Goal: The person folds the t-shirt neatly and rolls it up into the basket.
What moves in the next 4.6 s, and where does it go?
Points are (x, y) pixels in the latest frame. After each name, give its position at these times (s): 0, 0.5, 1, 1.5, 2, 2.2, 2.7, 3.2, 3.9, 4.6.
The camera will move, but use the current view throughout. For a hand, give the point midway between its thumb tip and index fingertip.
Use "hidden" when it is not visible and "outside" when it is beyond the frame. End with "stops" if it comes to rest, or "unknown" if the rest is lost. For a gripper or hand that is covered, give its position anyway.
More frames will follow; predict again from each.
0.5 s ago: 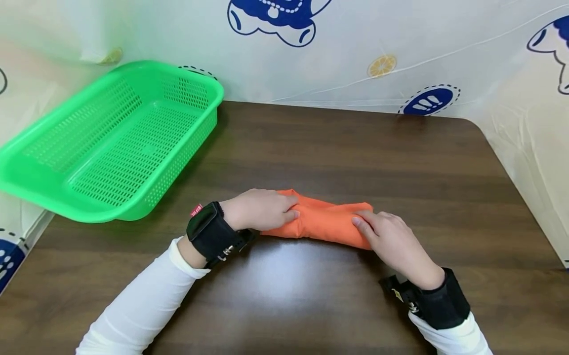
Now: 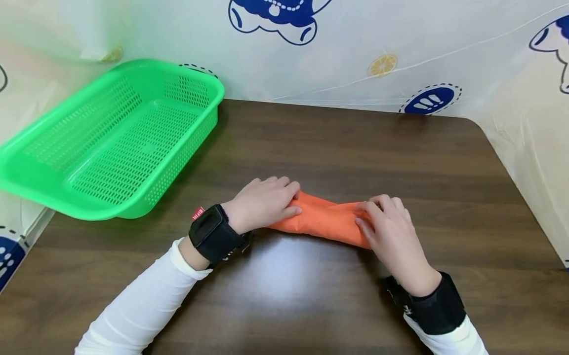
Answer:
left hand: (287, 208) (297, 211) (303, 223) (296, 207) (296, 215) (297, 218) (302, 213) (301, 213) (290, 215) (320, 220)
right hand: (348, 219) (350, 224) (339, 232) (341, 223) (343, 221) (345, 222) (345, 222) (343, 220) (333, 224) (340, 226)

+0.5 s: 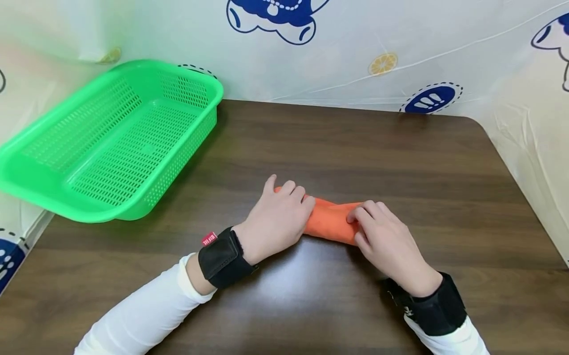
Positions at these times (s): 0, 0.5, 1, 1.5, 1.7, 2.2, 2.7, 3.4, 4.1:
left hand: (296, 212) (302, 224) (295, 208) (295, 216) (296, 219) (301, 213) (300, 213) (289, 216) (320, 221)
right hand: (349, 225) (338, 232) (341, 224) (342, 222) (344, 222) (345, 223) (343, 221) (332, 225) (339, 227)

